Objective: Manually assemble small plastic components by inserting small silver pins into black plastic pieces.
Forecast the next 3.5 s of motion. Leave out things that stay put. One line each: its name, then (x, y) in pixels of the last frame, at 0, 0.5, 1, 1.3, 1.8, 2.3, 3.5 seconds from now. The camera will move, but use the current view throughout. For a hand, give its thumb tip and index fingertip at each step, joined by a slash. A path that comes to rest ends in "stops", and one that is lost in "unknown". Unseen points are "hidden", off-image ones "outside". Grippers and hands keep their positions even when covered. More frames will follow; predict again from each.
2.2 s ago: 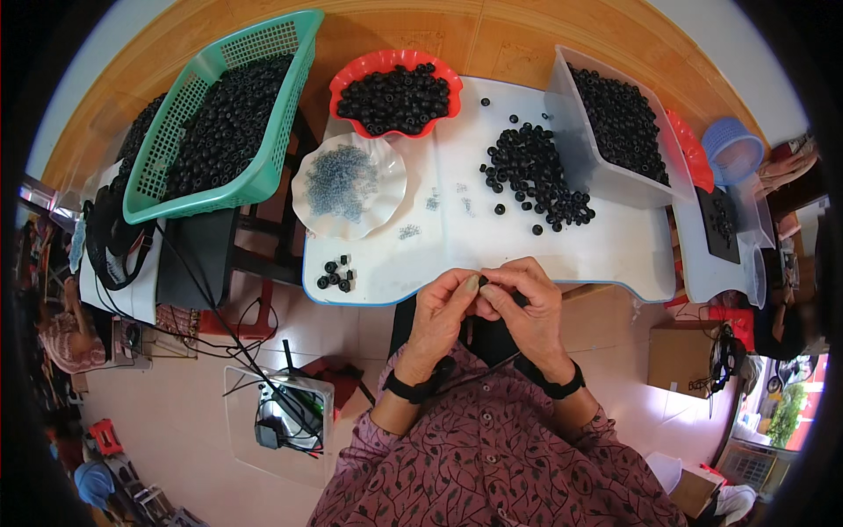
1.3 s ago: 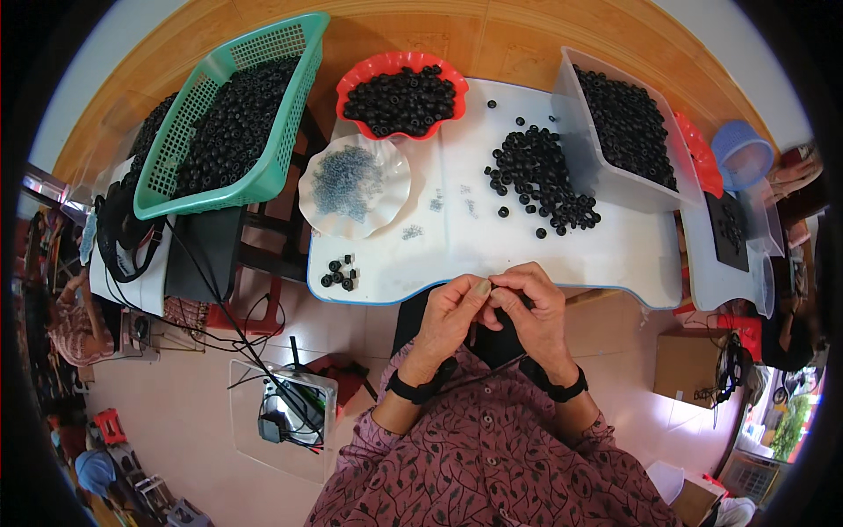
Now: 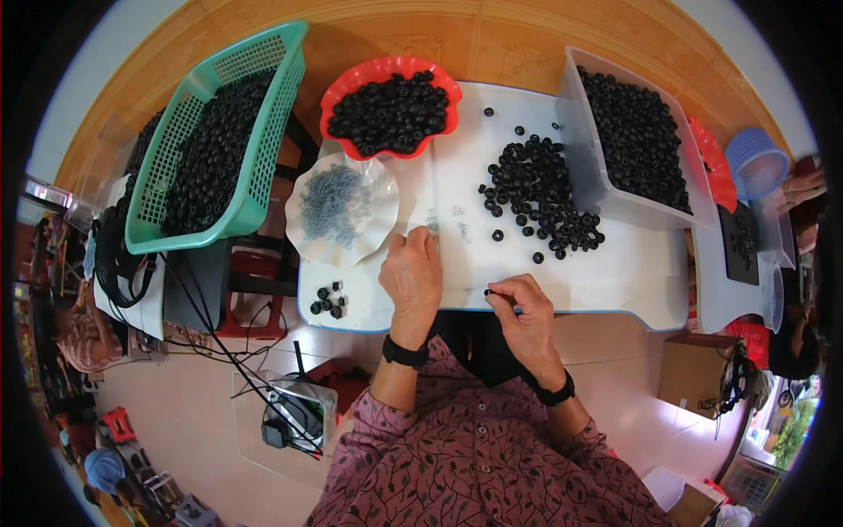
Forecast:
left hand: (429, 239)/(425, 234) (428, 244)/(421, 244) (432, 254)/(434, 257) (420, 261)/(421, 255) (428, 256)/(427, 245) (427, 256)/(426, 250) (493, 248)/(493, 230)
right hand: (495, 297)/(497, 288) (504, 296)/(502, 289) (487, 280)/(486, 271) (491, 277)/(489, 268) (490, 279)/(489, 270) (489, 281)/(488, 272) (519, 281)/(519, 274)

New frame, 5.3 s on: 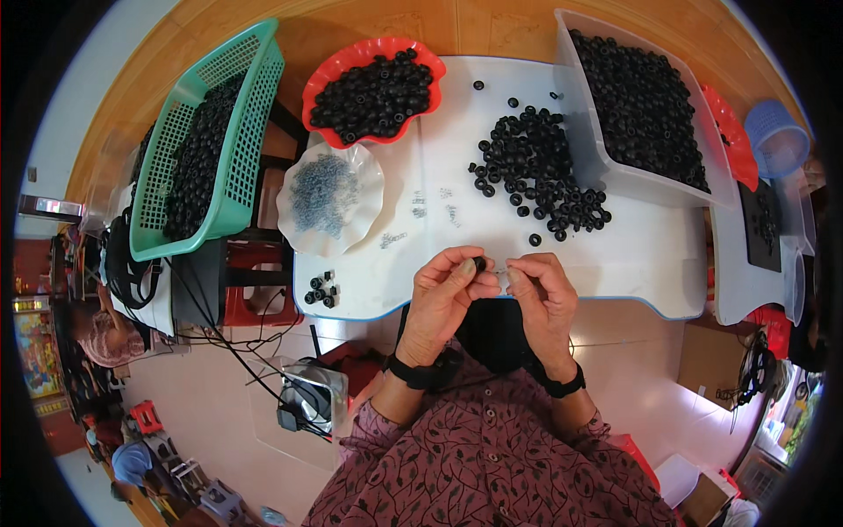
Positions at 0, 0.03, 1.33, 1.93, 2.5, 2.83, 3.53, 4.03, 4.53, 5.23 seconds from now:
black plastic ring-shaped shell: (478, 263) (479, 264) (489, 272) (479, 275) (478, 278) (483, 285) (496, 300) (487, 305) (477, 305) (472, 306)
small black plastic plug: hidden hidden hidden (498, 278) (501, 280) (499, 283) (508, 290) (504, 299) (490, 305) (484, 303)
small silver pin: (501, 270) (500, 270) hidden hidden (495, 278) (497, 281) (504, 291) (497, 299) hidden hidden
left hand: (469, 264)/(480, 249) (470, 265)/(482, 248) (478, 273)/(487, 259) (464, 272)/(479, 260) (466, 279)/(480, 264) (473, 282)/(487, 268) (482, 299)/(500, 286) (475, 301)/(489, 285) (461, 302)/(477, 286) (458, 302)/(472, 287)
right hand: (513, 274)/(513, 265) (513, 274)/(513, 265) (506, 276)/(502, 263) (499, 283)/(502, 263) (508, 284)/(511, 263) (507, 288)/(513, 264) (512, 299)/(512, 285) (509, 304)/(508, 296) (496, 309)/(495, 300) (488, 309)/(488, 299)

